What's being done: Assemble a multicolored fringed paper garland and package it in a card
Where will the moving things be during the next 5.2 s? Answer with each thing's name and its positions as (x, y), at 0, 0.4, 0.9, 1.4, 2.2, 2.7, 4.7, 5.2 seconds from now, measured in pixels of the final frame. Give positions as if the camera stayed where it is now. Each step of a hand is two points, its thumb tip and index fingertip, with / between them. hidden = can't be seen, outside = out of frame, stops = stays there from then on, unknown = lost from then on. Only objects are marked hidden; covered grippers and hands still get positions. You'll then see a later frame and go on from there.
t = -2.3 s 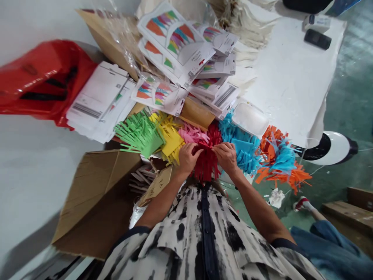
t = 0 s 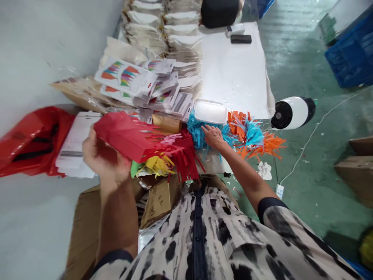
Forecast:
red fringed paper sheet: (149, 153) (136, 157) (183, 175) (206, 184) (241, 174) (238, 155) hidden hidden
right hand: (206, 136)/(202, 128) (207, 132)/(204, 132) (207, 145)/(203, 138) (215, 178)/(215, 179) (249, 167)/(248, 170) (256, 151)/(252, 153) unknown

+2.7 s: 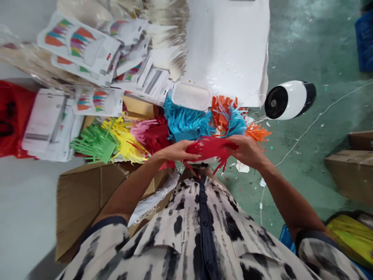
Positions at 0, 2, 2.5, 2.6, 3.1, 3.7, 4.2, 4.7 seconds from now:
red fringed paper sheet: (208, 149) hidden hidden (201, 154) (200, 158) (190, 165) (201, 159) (198, 158)

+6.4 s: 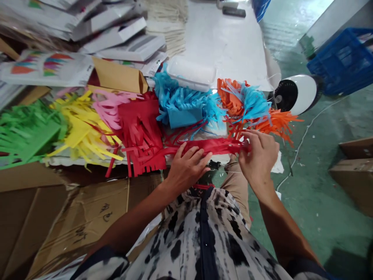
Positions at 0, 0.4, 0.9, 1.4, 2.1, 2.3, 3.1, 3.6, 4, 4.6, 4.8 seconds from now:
red fringed paper sheet: (210, 146) (204, 148) (211, 147) (207, 154) (206, 155) (204, 154) (206, 154) (210, 156) (208, 154) stops
left hand: (208, 167)/(212, 154) (191, 163)/(195, 157) (208, 160)/(210, 152) (204, 173)/(207, 162) (197, 163)/(195, 161) (191, 154)/(186, 157) (199, 160)/(207, 158) (190, 159)/(196, 158) (202, 158)/(201, 156) (195, 150)/(188, 152) (196, 149)/(188, 151)
right hand: (236, 147)/(234, 137) (219, 161)/(213, 153) (230, 148)/(224, 145) (210, 173)/(205, 159) (219, 162)/(217, 162) (219, 154)/(222, 159) (216, 164)/(205, 159) (227, 167)/(217, 162) (216, 158)/(214, 157) (219, 152)/(222, 155) (219, 153)/(221, 155)

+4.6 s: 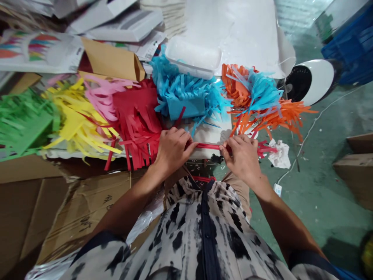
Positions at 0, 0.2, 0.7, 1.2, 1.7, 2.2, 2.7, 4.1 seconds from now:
red fringed paper sheet: (208, 146) (208, 146) (208, 146) (207, 145) (211, 145) (210, 145) (210, 144) (209, 158)
left hand: (197, 143)/(189, 145) (197, 143)/(189, 145) (200, 141)/(198, 139) (185, 146)/(193, 146) (204, 147)/(205, 145) (203, 143)/(198, 143) (202, 142)/(196, 144) (202, 166)/(204, 163)
right hand: (222, 146)/(225, 149) (222, 146)/(225, 149) (222, 147)/(218, 144) (229, 156)/(221, 150) (218, 149)/(216, 147) (220, 142)/(222, 146) (219, 141)/(224, 146) (220, 158)/(214, 156)

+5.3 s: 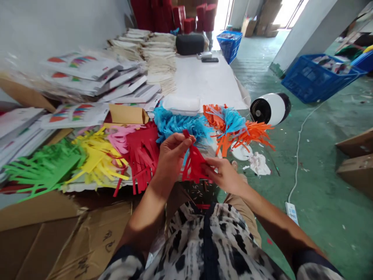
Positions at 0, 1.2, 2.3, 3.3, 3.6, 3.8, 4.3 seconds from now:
red fringed paper sheet: (195, 162) (191, 172) (187, 172) (193, 175) (200, 170) (203, 173) (208, 177)
left hand: (192, 141)/(185, 143) (195, 157)/(193, 159) (178, 151)/(176, 152) (196, 157)/(194, 153) (213, 163)/(214, 161) (218, 165)/(220, 164) (222, 173)/(227, 172)
right hand: (203, 164)/(200, 170) (190, 110)/(192, 108) (191, 117)/(194, 112) (207, 144)/(206, 145) (218, 160)/(219, 160) (223, 162)/(224, 163) (226, 170)/(228, 172)

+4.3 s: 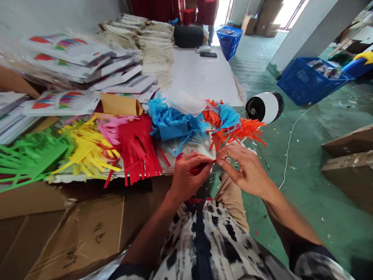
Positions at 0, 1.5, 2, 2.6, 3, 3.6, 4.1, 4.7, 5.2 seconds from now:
red fringed paper sheet: (199, 168) (200, 170) (198, 168) (216, 144) (230, 95) (212, 108) stops
red fringed paper sheet: (138, 148) (138, 148) (138, 148) (138, 148) (138, 148) (138, 148) (142, 146) (128, 135) (115, 114)
left hand: (213, 164)/(218, 164) (214, 168)/(214, 168) (219, 174)/(217, 180) (208, 165)/(210, 167) (200, 165)/(204, 170) (173, 153)/(175, 155) (132, 128)/(130, 126) (109, 106)/(111, 112) (37, 80)/(67, 90)
right hand: (218, 162)/(219, 164) (221, 166)/(221, 167) (222, 169)/(223, 173) (236, 118)/(230, 125) (220, 109)/(214, 104) (203, 122)/(201, 120) (174, 116)/(174, 118) (182, 105)/(185, 105) (134, 99)/(126, 79)

